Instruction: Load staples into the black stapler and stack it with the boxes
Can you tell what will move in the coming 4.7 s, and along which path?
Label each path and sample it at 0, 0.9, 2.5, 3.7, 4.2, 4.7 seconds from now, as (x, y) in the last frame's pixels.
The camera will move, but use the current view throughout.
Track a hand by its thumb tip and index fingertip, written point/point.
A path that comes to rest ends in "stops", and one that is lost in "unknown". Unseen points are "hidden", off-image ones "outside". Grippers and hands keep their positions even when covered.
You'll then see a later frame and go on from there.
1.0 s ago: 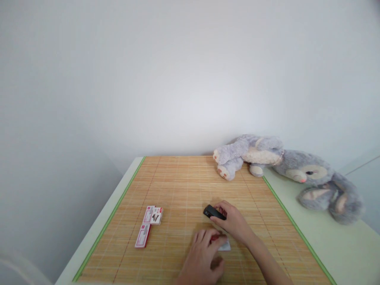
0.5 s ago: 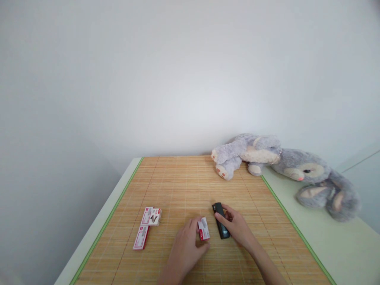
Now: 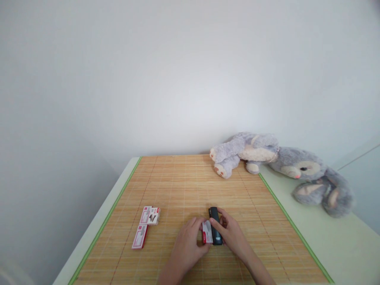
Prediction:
red-bordered staple box: (140, 237) hidden (138, 236) (205, 231) stops
small white box with clip picture: (154, 215) (154, 215) (154, 215) (154, 215) (164, 209) (202, 214)
right hand: (213, 219)/(213, 211) (236, 223)/(234, 214) (222, 226)/(220, 215) (215, 228)/(208, 221) (212, 253)/(215, 216) (210, 248)/(210, 220)

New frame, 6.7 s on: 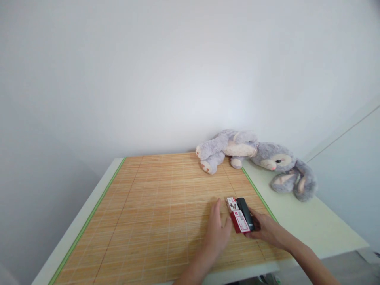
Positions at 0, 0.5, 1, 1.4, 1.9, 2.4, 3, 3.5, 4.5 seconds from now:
left hand: (230, 219)/(221, 200) (238, 231)/(231, 203) (238, 231)/(231, 204) (182, 229)/(181, 211) (181, 231)/(174, 210) (179, 232)/(174, 210) (178, 232)/(174, 211) (178, 232)/(174, 211) (184, 231)/(176, 212)
right hand: (250, 233)/(241, 210) (248, 233)/(241, 215) (249, 233)/(241, 213) (230, 240)/(224, 221) (198, 229)/(202, 208) unknown

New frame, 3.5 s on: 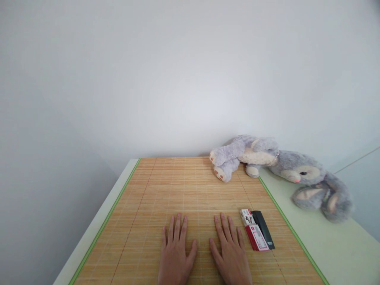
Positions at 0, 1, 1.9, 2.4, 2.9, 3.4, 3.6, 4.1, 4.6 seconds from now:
left hand: (191, 241)/(187, 218) (197, 241)/(189, 219) (196, 241)/(189, 219) (195, 232)/(189, 217) (199, 234)/(193, 212) (199, 235)/(194, 213) (197, 235)/(194, 214) (197, 238)/(193, 216) (196, 238)/(193, 216)

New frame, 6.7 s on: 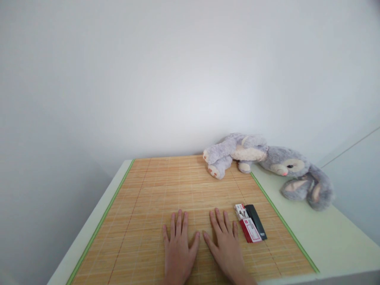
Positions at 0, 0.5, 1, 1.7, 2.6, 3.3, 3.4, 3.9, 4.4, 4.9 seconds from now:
black stapler: (256, 222) (253, 221) (202, 228) (216, 224) (216, 222) (216, 225) (207, 225) (196, 220) (209, 219) (209, 219)
white and grey staple box with red logo: hidden hidden hidden (191, 236) (191, 236) (202, 249) (202, 252) (203, 253) (203, 253) (202, 250)
red-bordered staple box: (251, 230) (249, 229) (194, 234) (175, 224) (159, 228) stops
small white box with clip picture: (242, 212) (240, 212) (194, 214) (196, 202) stops
left hand: (194, 233)/(187, 214) (261, 242)/(238, 212) (195, 235)/(190, 217) (177, 229)/(178, 218) (165, 226)/(161, 223) (206, 256)/(203, 242) (207, 260)/(204, 239) (194, 252)/(192, 227) (195, 253)/(191, 227) (196, 261)/(198, 245)
right hand: (208, 233)/(212, 212) (256, 221)/(254, 212) (204, 231)/(204, 216) (216, 222)/(221, 209) (213, 226)/(224, 211) (219, 231)/(214, 222) (216, 230)/(208, 222) (204, 218)/(198, 212) (236, 220)/(231, 210) (213, 250)/(210, 254)

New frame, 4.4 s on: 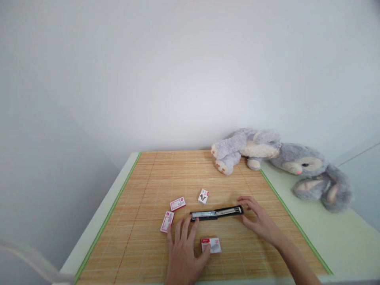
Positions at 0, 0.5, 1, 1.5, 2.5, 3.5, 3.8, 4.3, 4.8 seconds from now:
white and grey staple box with red logo: (211, 245) (210, 242) (209, 239) (209, 236) (203, 236) (195, 238) (197, 237) (211, 236) (206, 236)
strip of silver staples: hidden hidden hidden hidden (196, 214) (198, 236) (199, 236) hidden hidden
left hand: (203, 245)/(199, 220) (203, 252)/(205, 238) (197, 250)/(200, 235) (194, 248)/(195, 223) (195, 251)/(197, 221) (192, 246)/(193, 233) (192, 247)/(193, 233) (194, 248)/(194, 234) (202, 249)/(202, 233)
right hand: (245, 216)/(240, 205) (221, 243)/(217, 247) (218, 244)/(211, 233) (215, 229)/(212, 218) (202, 218)/(202, 217) (202, 239)/(199, 241) (206, 238)/(200, 240) (226, 241)/(218, 231) (213, 245)/(207, 233)

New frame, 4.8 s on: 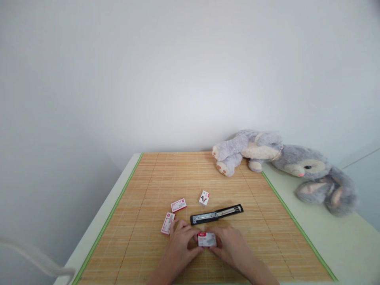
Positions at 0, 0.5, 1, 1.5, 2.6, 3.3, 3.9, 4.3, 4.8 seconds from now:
black stapler: (217, 215) (217, 214) (205, 213) (203, 214) (216, 211) (198, 203) (189, 210) (181, 221) (166, 230)
white and grey staple box with red logo: (207, 239) (207, 240) (207, 240) (207, 242) (172, 224) (182, 231) (180, 236) (171, 234) (159, 234)
red-bordered staple box: (178, 205) (178, 205) (178, 205) (178, 205) (180, 205) (178, 209) (172, 214) (166, 213) (152, 215)
small white box with clip picture: (204, 198) (204, 198) (204, 198) (204, 198) (204, 198) (191, 211) (180, 216) (174, 215) (160, 216)
left hand: (203, 253)/(203, 236) (203, 241)/(201, 221) (202, 242)/(202, 220) (204, 247)/(200, 235) (170, 228)/(178, 205) (181, 232)/(178, 211) (181, 235)/(173, 217) (172, 232)/(166, 217) (155, 233)/(153, 220)
right hand: (214, 248)/(208, 236) (242, 214)/(239, 206) (208, 215)/(205, 208) (203, 217)/(197, 213) (216, 212)/(214, 207) (197, 202)/(198, 197) (186, 208)/(188, 197) (184, 219)/(182, 210) (168, 240)/(166, 222)

